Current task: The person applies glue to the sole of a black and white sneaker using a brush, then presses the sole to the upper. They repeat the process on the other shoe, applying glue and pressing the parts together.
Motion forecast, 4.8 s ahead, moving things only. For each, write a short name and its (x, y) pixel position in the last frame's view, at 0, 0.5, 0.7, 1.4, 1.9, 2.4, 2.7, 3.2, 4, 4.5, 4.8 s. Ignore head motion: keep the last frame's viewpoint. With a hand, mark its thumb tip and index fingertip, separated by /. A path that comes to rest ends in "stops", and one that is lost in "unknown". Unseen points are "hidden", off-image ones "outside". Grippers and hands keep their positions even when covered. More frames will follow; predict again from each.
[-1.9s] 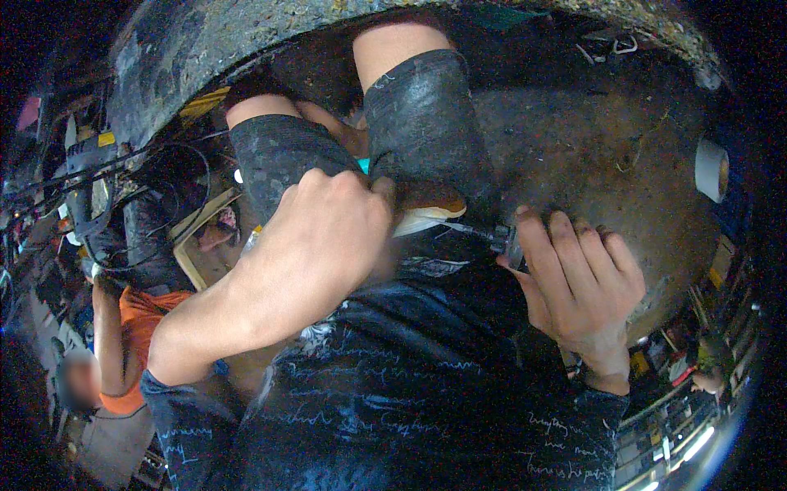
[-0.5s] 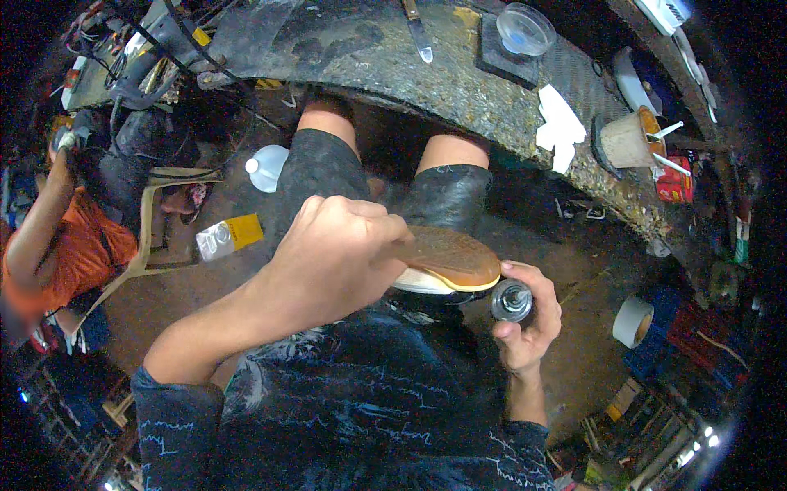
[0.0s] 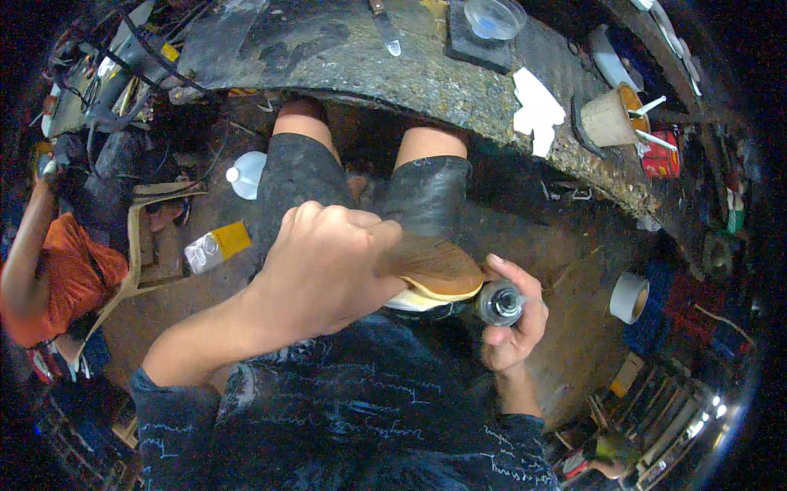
black and white sneaker: (412, 304) (409, 299) (410, 295) (378, 309) (365, 330) (361, 333) (361, 313) (364, 309) (372, 300) (364, 269) (365, 250)
brown rubber sole: (428, 264) (417, 257) (410, 246) (378, 259) (362, 276) (359, 277) (359, 260) (359, 257) (369, 244) (383, 213) (384, 187)
small glue bottle with black nozzle: (500, 303) (485, 306) (485, 313) (510, 278) (446, 277) (427, 282) (421, 276) hidden hidden (457, 228) (471, 218)
left hand: (381, 272)/(374, 250) (369, 261)/(357, 254) (373, 262)/(359, 254) (327, 282)/(344, 240) (317, 304)/(318, 261) (303, 303)/(318, 256) (310, 286)/(318, 257) (316, 281)/(321, 256) (315, 275)/(322, 248) (323, 247)/(327, 230) (329, 232)/(337, 224)
right hand: (474, 349)/(494, 262) (457, 353)/(478, 263) (454, 363)/(474, 270) (485, 300)/(508, 238) (457, 283)/(438, 232) (448, 272)/(415, 231) (443, 267)/(409, 220) (440, 255)/(408, 213) (441, 248)/(411, 211) (477, 238)/(452, 180) (482, 228)/(466, 157)

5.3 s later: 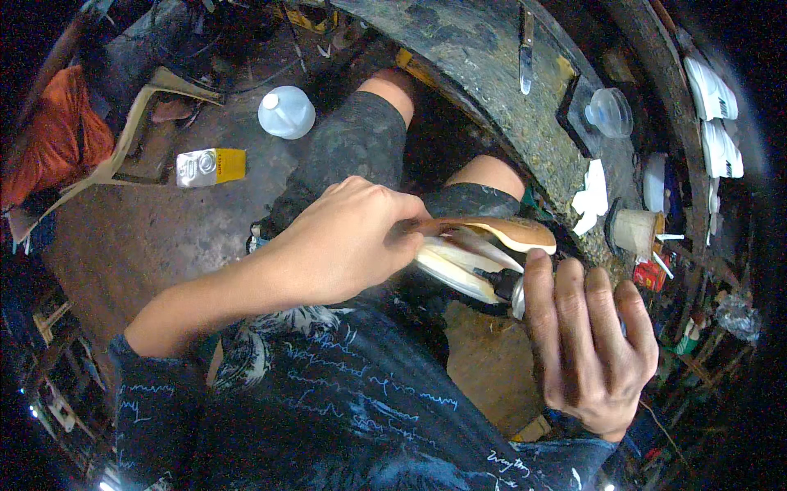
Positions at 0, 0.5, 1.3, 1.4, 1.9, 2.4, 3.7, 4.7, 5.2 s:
black and white sneaker: (437, 268) (439, 281) (450, 262) (459, 256) (475, 259) (475, 263) (468, 270) stops
brown rubber sole: (486, 230) (482, 240) (493, 246) (498, 241) (511, 247) (505, 250) (493, 257) stops
small glue bottle with black nozzle: (519, 293) (505, 300) (537, 307) (556, 308) (569, 299) (553, 295) (540, 291) (533, 296) (534, 302)
left hand: (420, 242)/(416, 223) (413, 253)/(408, 236) (428, 257)/(452, 228) (434, 250)/(457, 223) (452, 245)/(474, 225) (457, 248)/(469, 229) (449, 260)/(467, 237) (448, 255)/(472, 236) (445, 255)/(474, 240)
right hand: (551, 307)/(551, 259) (546, 307)/(542, 272) (560, 306)/(566, 269) (571, 313)/(580, 272) (558, 310)/(591, 270) (541, 311)/(572, 264) (543, 304)/(564, 259) (534, 309)/(559, 268) (535, 317)/(561, 275)

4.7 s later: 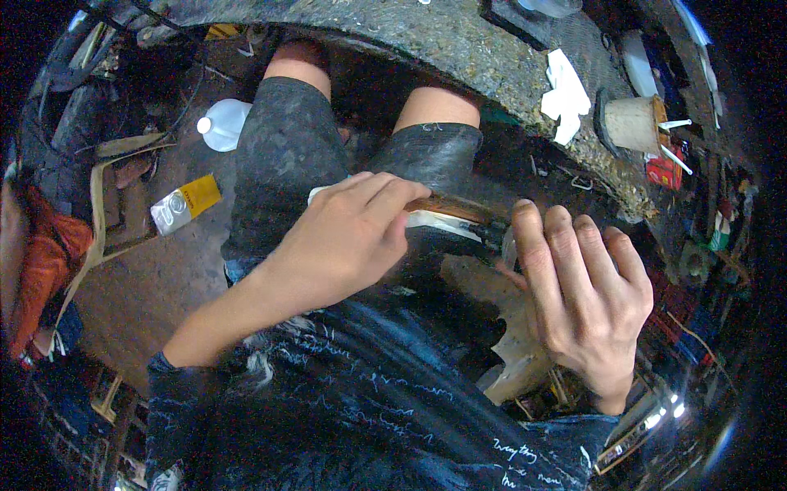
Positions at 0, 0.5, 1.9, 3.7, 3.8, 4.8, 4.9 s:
black and white sneaker: (425, 231) (426, 234) (407, 271) (409, 270) (409, 270) (402, 268) (402, 268)
brown rubber sole: (451, 206) (453, 212) (428, 251) (439, 251) (438, 251) (427, 245) (428, 244)
small glue bottle with black nozzle: (509, 244) (515, 251) (484, 286) (503, 294) (502, 295) (477, 274) (476, 274)
left hand: (399, 220)/(420, 189) (397, 221)/(424, 193) (381, 248)/(398, 226) (402, 236)/(408, 226) stops
right hand: (518, 260)/(533, 201) (523, 268)/(540, 209) (521, 288)/(516, 261) (525, 303)/(526, 270) (525, 303)/(527, 271) (509, 292)/(508, 259) (506, 295)/(508, 262)

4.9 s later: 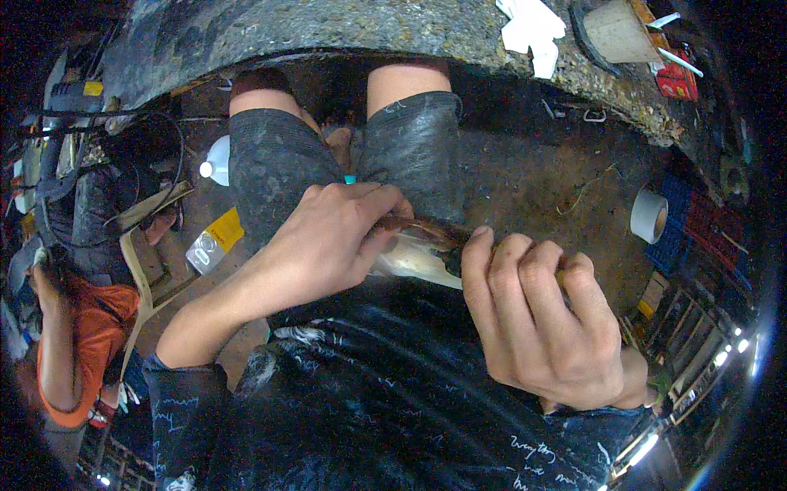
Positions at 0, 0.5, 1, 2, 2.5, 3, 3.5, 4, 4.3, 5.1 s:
black and white sneaker: (403, 263) (401, 267) (421, 267) (434, 244) (437, 242) (375, 203) (371, 178) (432, 198) (430, 201) (436, 206)
brown rubber sole: (424, 231) (422, 237) (456, 241) (468, 222) (469, 200) (292, 119) (218, 29) hidden hidden hidden
small glue bottle with black nozzle: (457, 263) (472, 280) (528, 286) outside outside stops
left hand: (388, 230)/(399, 212) (373, 236)/(397, 221) (389, 240)/(411, 219) (411, 219)/(417, 204) (429, 200)/(427, 187) (235, 126)/(250, 104) (126, 107)/(184, 27) unknown
right hand: (511, 275)/(503, 237) (511, 284)/(512, 251) (524, 305)/(541, 257) (437, 24)/outside (483, 268)/(479, 229) (401, 201)/(431, 129) (387, 153)/(414, 103) (458, 174)/(477, 129) (453, 174)/(466, 124) (454, 184)/(476, 134)

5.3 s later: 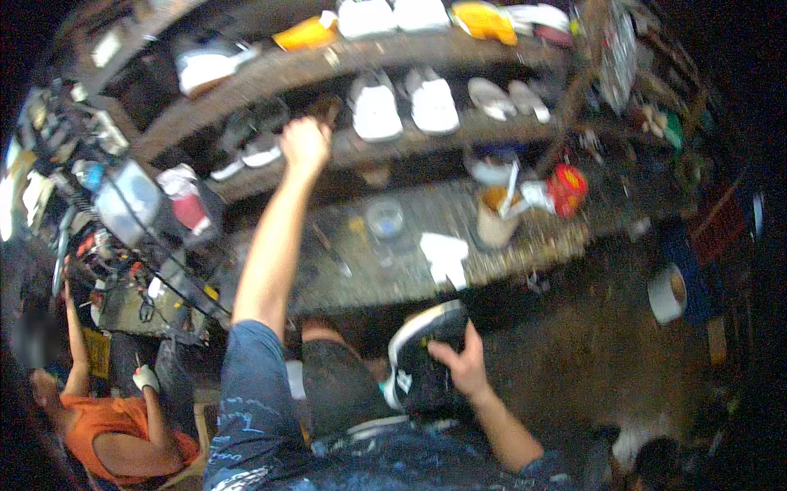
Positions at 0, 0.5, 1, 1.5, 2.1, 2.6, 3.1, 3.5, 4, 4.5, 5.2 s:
black and white sneaker: (424, 358) (438, 365) (399, 367) (367, 374) (361, 410) (340, 412) (361, 400) (367, 398) (370, 383) (355, 361) (308, 350)
left hand: (328, 127)/(311, 133) (298, 356)/(291, 338) (332, 397)/(315, 384) (339, 398)/(317, 335) (361, 444)/(346, 374) (293, 423)/(311, 373) (314, 450)/(299, 388) (328, 446)/(314, 404) (316, 440)/(301, 390) (330, 410)/(286, 341) (275, 378)/(250, 317)
right hand: (427, 348)/(438, 320) (483, 339)/(412, 323) (401, 320)/(353, 331) (371, 387)/(329, 342) (389, 421)/(347, 360) (394, 439)/(386, 394) (431, 400)/(420, 395) (438, 394)/(430, 390) (437, 386)/(426, 386) (410, 375)/(395, 373) (441, 353)/(470, 349)

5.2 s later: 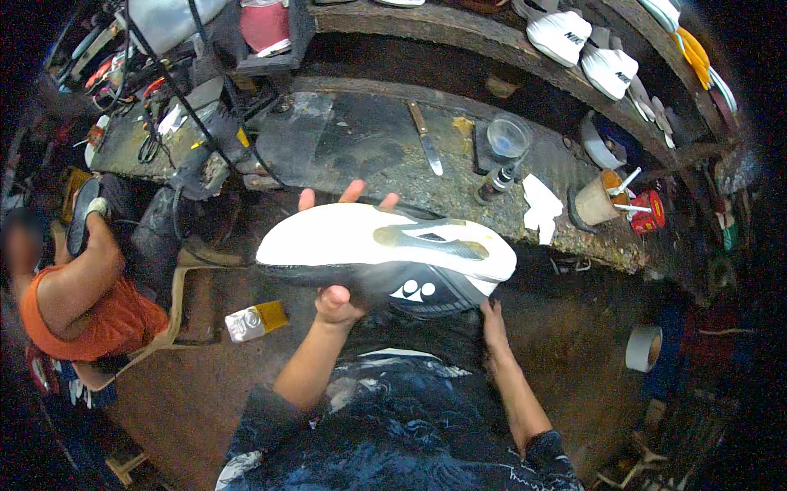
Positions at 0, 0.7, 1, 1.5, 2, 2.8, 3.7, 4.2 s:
black and white sneaker: (391, 260) (410, 266) (398, 254) (455, 171) (459, 160) (509, 54) (423, 137) (417, 139)
left hand: (342, 294)/(307, 185) (333, 257)/(340, 184) (289, 300)/(313, 174) (286, 179)/(366, 117) (275, 159)/(364, 92) (388, 259)/(392, 254) (313, 160)/(283, 163) (286, 170)/(269, 155)
right hand: (476, 295)/(494, 300) (506, 312)/(558, 261) (492, 274)/(501, 260) (500, 280)/(451, 227) (499, 288)/(458, 215) (522, 202)/(485, 177) (474, 271)/(458, 243) (451, 278)/(452, 234)

